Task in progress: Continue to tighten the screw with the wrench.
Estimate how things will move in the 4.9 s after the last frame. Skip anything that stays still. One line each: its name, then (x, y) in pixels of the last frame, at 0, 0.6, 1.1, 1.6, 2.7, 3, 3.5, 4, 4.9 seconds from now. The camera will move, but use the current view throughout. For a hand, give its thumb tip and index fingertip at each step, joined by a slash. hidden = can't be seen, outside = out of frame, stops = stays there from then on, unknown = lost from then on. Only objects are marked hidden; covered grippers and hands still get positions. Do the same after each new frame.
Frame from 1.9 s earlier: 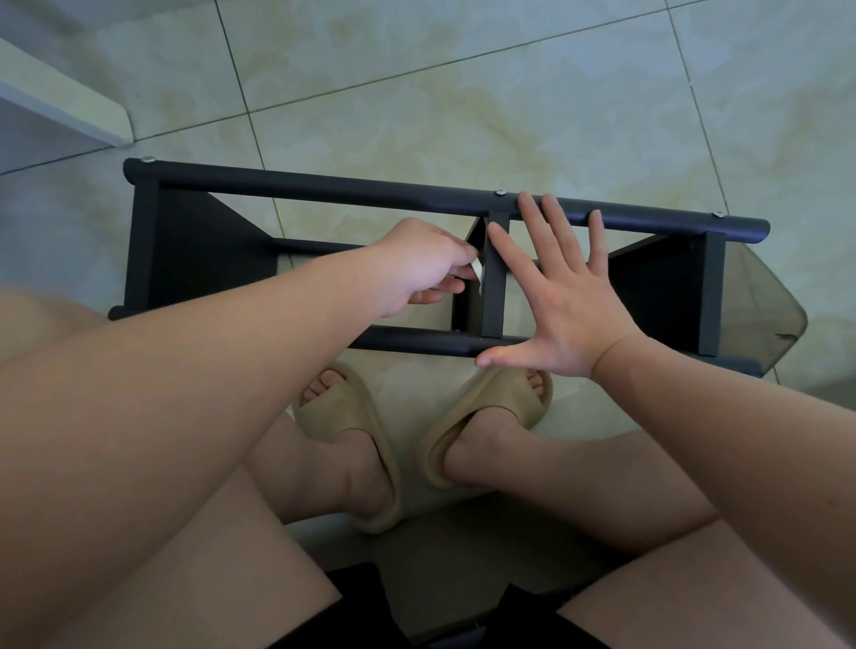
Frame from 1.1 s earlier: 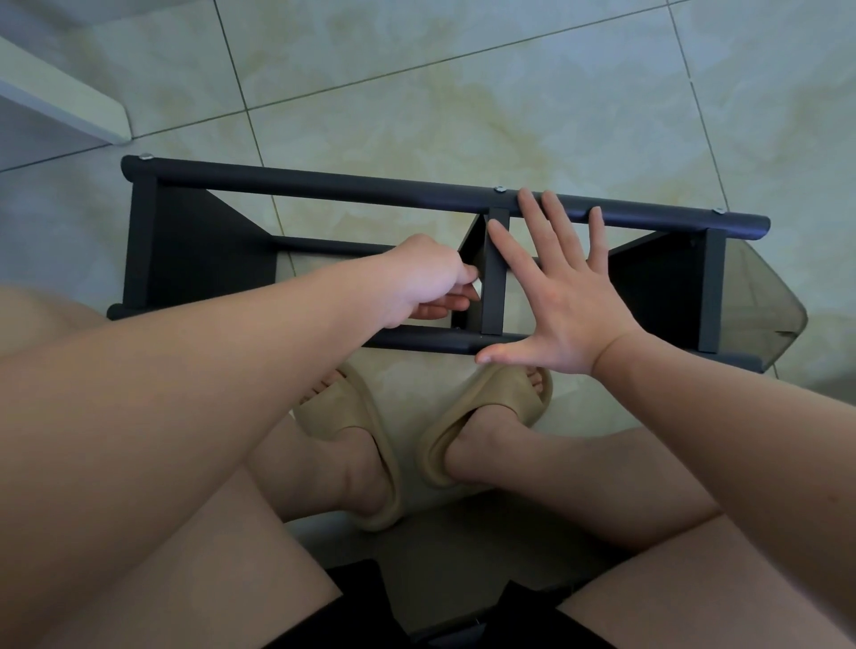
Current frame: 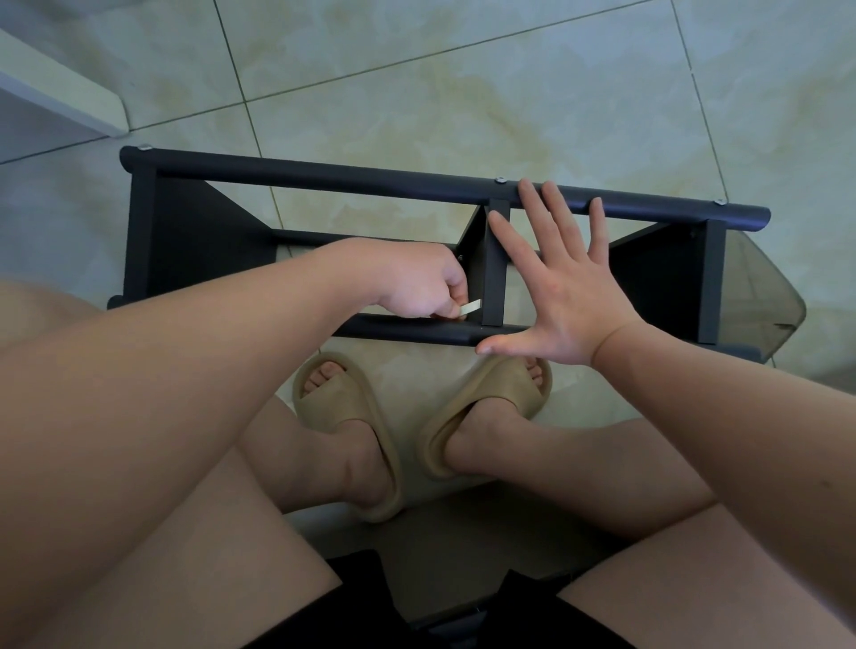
small silver wrench: (467, 309) (471, 287) (475, 260) (476, 270) (474, 279) (473, 280) (468, 286) (466, 291) (462, 304)
left hand: (454, 311)/(450, 315) (468, 269)/(475, 272) (474, 241)/(474, 244) (472, 252)/(479, 259) (465, 266)/(473, 275) (462, 266)/(471, 277) (450, 274)/(461, 283) (446, 281)/(460, 292) (448, 305)/(458, 315)

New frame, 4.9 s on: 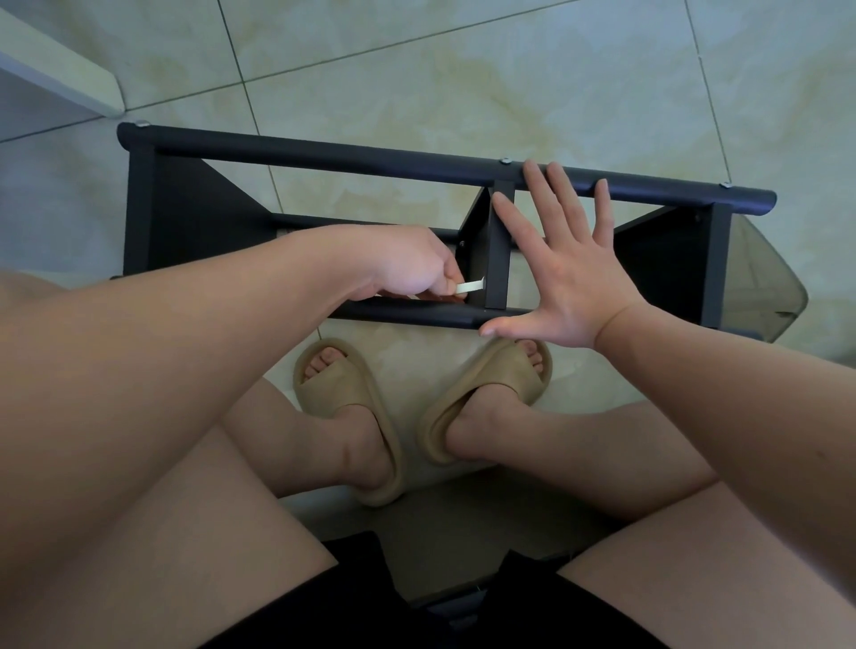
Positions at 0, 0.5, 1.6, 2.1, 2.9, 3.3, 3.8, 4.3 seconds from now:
small silver wrench: (465, 288) (461, 280) (479, 252) (477, 260) (474, 264) (471, 268) (469, 274) (468, 280)
left hand: (451, 288)/(461, 298) (442, 274)/(458, 281) (473, 235)/(478, 240) (472, 243)/(474, 255) (464, 249)/(469, 258) (462, 253)/(467, 265) (460, 260)/(464, 275) (456, 274)/(462, 289)

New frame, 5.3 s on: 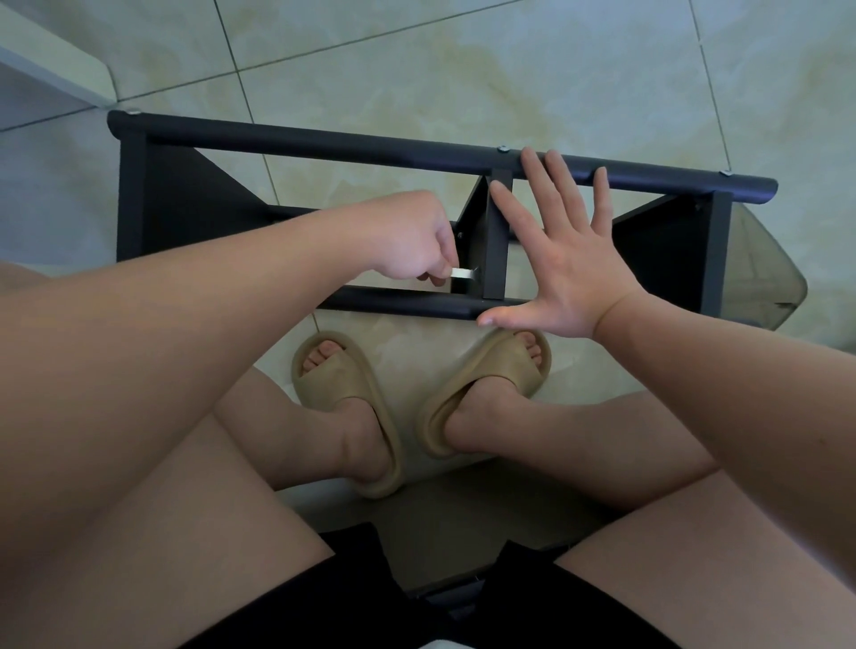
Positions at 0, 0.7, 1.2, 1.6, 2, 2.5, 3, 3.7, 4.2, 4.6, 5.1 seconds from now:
small silver wrench: (459, 273) (475, 248) (478, 244) (478, 246) (475, 249) (473, 253) (469, 257) (467, 267) (467, 281) (432, 241) (472, 126)
left hand: (449, 268)/(453, 276) (478, 225)/(468, 223) (476, 226)/(479, 231) (471, 230)/(476, 238) (467, 230)/(472, 247) (464, 234)/(474, 249) (459, 240)/(466, 255) (455, 255)/(460, 273) (455, 282)/(457, 291) (401, 231)/(399, 245) (435, 149)/(433, 187)
right hand: (472, 311)/(500, 182) (472, 313)/(499, 183) (472, 311)/(499, 182) (473, 312)/(500, 183) (472, 311)/(499, 182) (472, 313)/(499, 183) (472, 311)/(499, 182) (471, 311)/(499, 182) (473, 312)/(500, 183) (475, 316)/(496, 180) (556, 184)/(569, 175)

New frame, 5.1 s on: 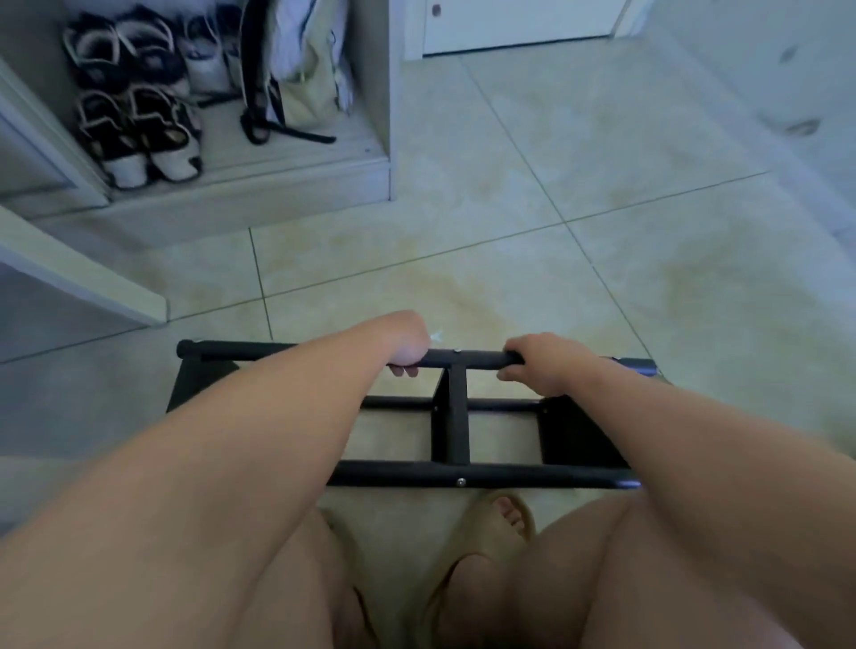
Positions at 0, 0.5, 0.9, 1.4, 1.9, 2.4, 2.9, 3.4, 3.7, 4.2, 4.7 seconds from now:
small silver wrench: (433, 336) (404, 307) (408, 310) (427, 385) (403, 373) (427, 385) (426, 371) (428, 368) stops
black three-tier shelf rack: (421, 415) (391, 326) (399, 308) (409, 339) (402, 333) stops
left hand: (409, 351)/(409, 376) (379, 313)/(383, 317) (388, 308)/(387, 314) (407, 385)/(403, 390) (390, 370)/(394, 376) (419, 383)/(423, 382) (423, 365)/(423, 368) (427, 359)/(431, 362) (428, 369)/(432, 368) (427, 364)/(426, 364) (424, 361)/(422, 361)
right hand: (498, 368)/(507, 361) (480, 336)/(480, 332) (471, 339)/(474, 331) (484, 418)/(490, 402) (434, 416)/(443, 340) (434, 413)/(441, 342) (432, 411)/(436, 347) stops

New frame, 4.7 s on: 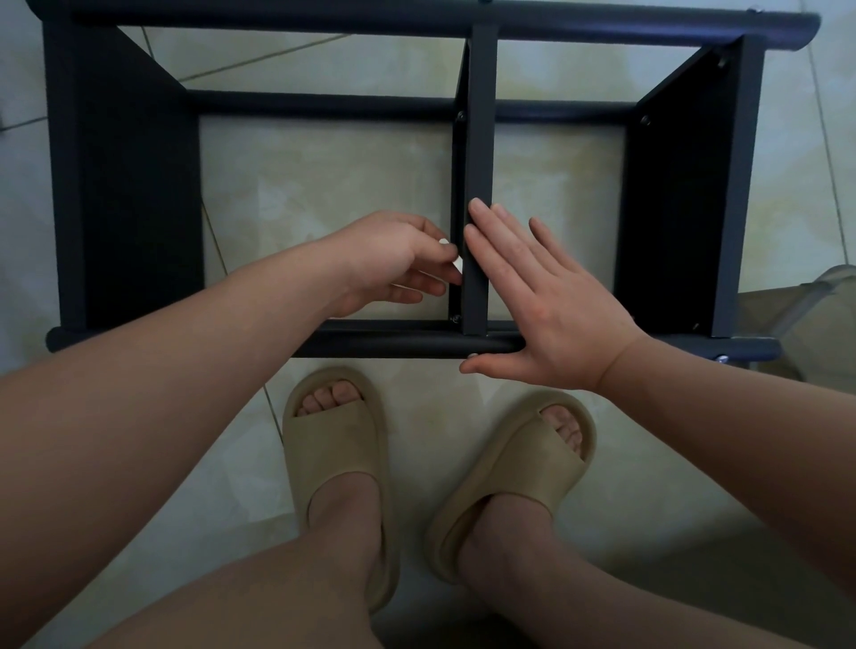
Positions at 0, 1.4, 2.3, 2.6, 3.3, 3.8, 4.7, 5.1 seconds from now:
small silver wrench: (453, 258) (451, 281) (443, 305) (446, 314) (440, 301) (441, 275) (451, 271) (452, 273)
left hand: (454, 251)/(451, 253) (446, 266)/(448, 281) (428, 306)/(432, 315) (429, 318)/(427, 330) (430, 289)/(436, 293) (449, 259)/(441, 260) (447, 252)/(451, 261) (447, 254)/(453, 264)

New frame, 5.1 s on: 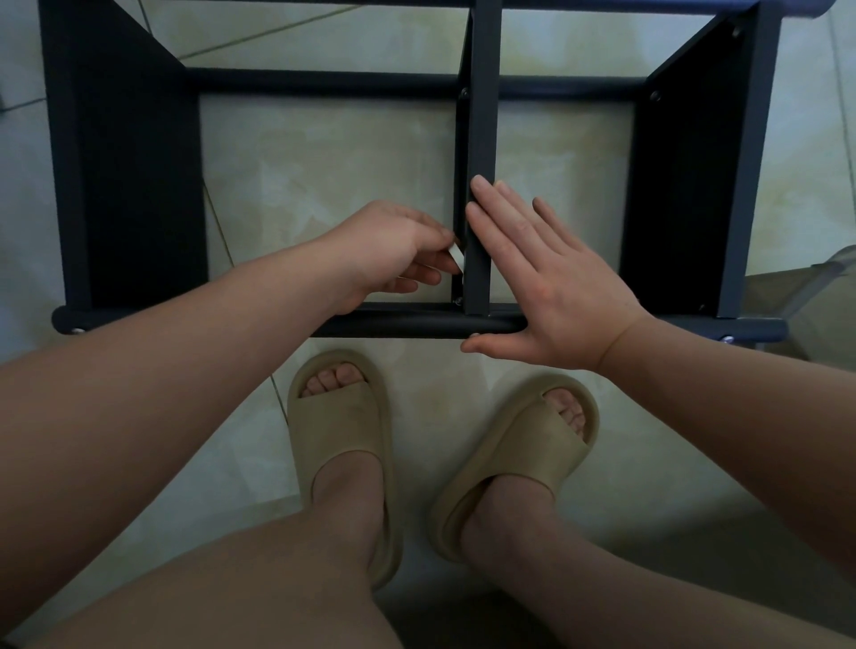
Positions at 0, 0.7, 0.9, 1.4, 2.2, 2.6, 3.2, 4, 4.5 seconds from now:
small silver wrench: (455, 253) (455, 257) (454, 261) (449, 272) (450, 294) (446, 288) (450, 238) (455, 231) (457, 236)
left hand: (450, 234)/(456, 244) (451, 238)/(457, 255) (444, 246)/(450, 260) (434, 267)/(439, 282) (437, 297)/(435, 309) (434, 292)/(445, 290) (448, 225)/(453, 237) (459, 221)/(464, 226) (464, 229)/(462, 233)

